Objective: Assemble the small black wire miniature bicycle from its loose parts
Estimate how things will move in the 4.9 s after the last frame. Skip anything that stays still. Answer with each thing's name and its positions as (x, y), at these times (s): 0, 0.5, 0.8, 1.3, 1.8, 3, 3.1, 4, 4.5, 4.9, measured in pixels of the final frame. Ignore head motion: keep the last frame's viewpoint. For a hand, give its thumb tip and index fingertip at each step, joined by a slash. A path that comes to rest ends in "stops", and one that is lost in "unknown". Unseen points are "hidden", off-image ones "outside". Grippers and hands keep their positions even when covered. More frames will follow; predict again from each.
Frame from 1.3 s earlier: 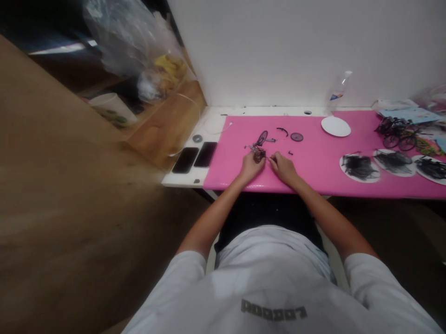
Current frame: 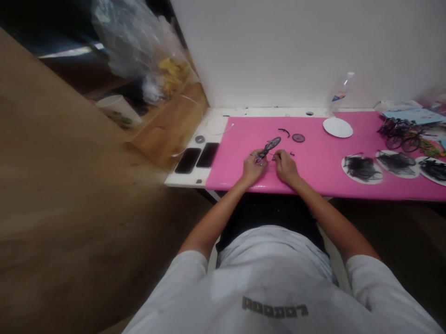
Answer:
black wire miniature bicycle: (266, 151) (265, 151) (264, 149) (263, 148) (264, 148) (269, 148) (269, 148) (271, 144) stops
left hand: (265, 158)/(266, 151) (269, 159)/(268, 153) (271, 159)/(268, 153) (270, 158)/(265, 151) (270, 157)/(265, 149) (271, 159)/(268, 153) (271, 159)/(268, 153) (274, 155)/(270, 148) stops
right hand: (276, 156)/(274, 157) (273, 156)/(271, 153) (272, 157)/(269, 155) (270, 160)/(269, 159) (269, 161)/(270, 161) (271, 164)/(270, 163) (270, 164)/(269, 163) (276, 158)/(272, 149) (273, 160)/(272, 149) (273, 160)/(273, 154)

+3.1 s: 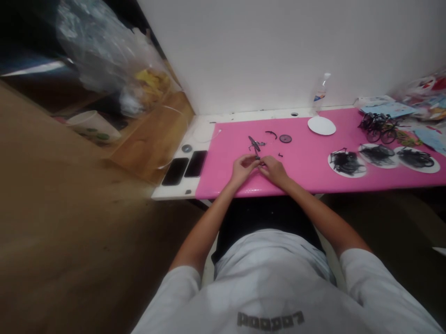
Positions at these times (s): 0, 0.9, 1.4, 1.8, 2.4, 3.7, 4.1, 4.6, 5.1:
right hand: (260, 167)/(258, 166) (263, 160)/(258, 152) (261, 163)/(258, 152) (260, 162)/(260, 156) (262, 161)/(260, 159) (260, 164)/(256, 161) stops

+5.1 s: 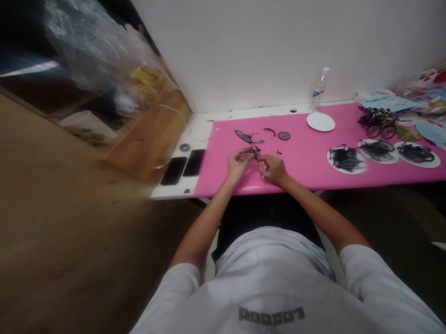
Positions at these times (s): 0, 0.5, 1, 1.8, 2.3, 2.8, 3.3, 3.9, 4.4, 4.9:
black wire miniature bicycle: (252, 145) (254, 145) (254, 145) (256, 142) (252, 144) (250, 143) (251, 143) (244, 142) stops
small dark screwdriver with metal tip: (266, 172) (266, 171) (265, 171) (265, 170) (268, 166) (266, 170) (266, 169) hidden hidden (271, 158)
left hand: (255, 155)/(251, 148) (258, 156)/(253, 149) (257, 154)/(252, 148) (254, 153)/(253, 148) (252, 151)/(251, 147) (252, 151)/(250, 148) (252, 150)/(250, 147) (245, 147)/(244, 145) stops
right hand: (261, 164)/(257, 161) (259, 163)/(258, 161) (258, 163)/(257, 161) (257, 162)/(253, 152) (258, 161)/(260, 154) (260, 160)/(255, 159) (258, 162)/(256, 158) (281, 137)/(281, 141) (287, 151)/(289, 154) unknown

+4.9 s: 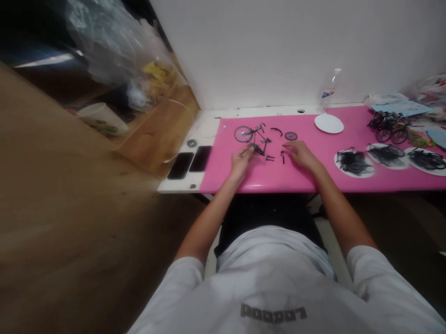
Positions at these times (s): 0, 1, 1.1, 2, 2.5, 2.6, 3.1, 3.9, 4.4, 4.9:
black wire miniature bicycle: (254, 140) (257, 142) (256, 141) (255, 143) (258, 145) (259, 145) (256, 150) (264, 149) stops
left hand: (254, 147)/(253, 143) (253, 146)/(253, 142) (253, 145)/(253, 142) (253, 144)/(255, 145) (259, 151)/(260, 148) (258, 151)/(261, 149) (262, 155)/(259, 155) (270, 161)/(264, 154) (270, 160)/(262, 152) (269, 158)/(263, 148)

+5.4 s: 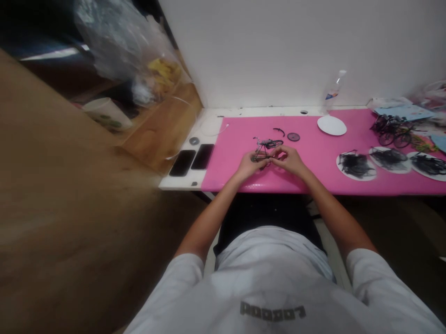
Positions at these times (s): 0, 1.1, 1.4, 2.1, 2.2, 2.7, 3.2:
black wire miniature bicycle: (266, 151) (257, 150) (258, 150) (258, 150) (259, 150) (255, 149) (255, 148)
left hand: (271, 160)/(268, 155) (263, 157)/(260, 153) (263, 157)/(260, 153) (264, 157)/(260, 153) (264, 158)/(261, 153) (262, 155)/(257, 153) (261, 155)/(256, 153)
right hand: (267, 159)/(271, 157) (281, 154)/(279, 155) (281, 154)/(280, 154) (280, 154)/(279, 155) (278, 154)/(279, 155) (278, 155)/(277, 154) (277, 151)/(280, 146)

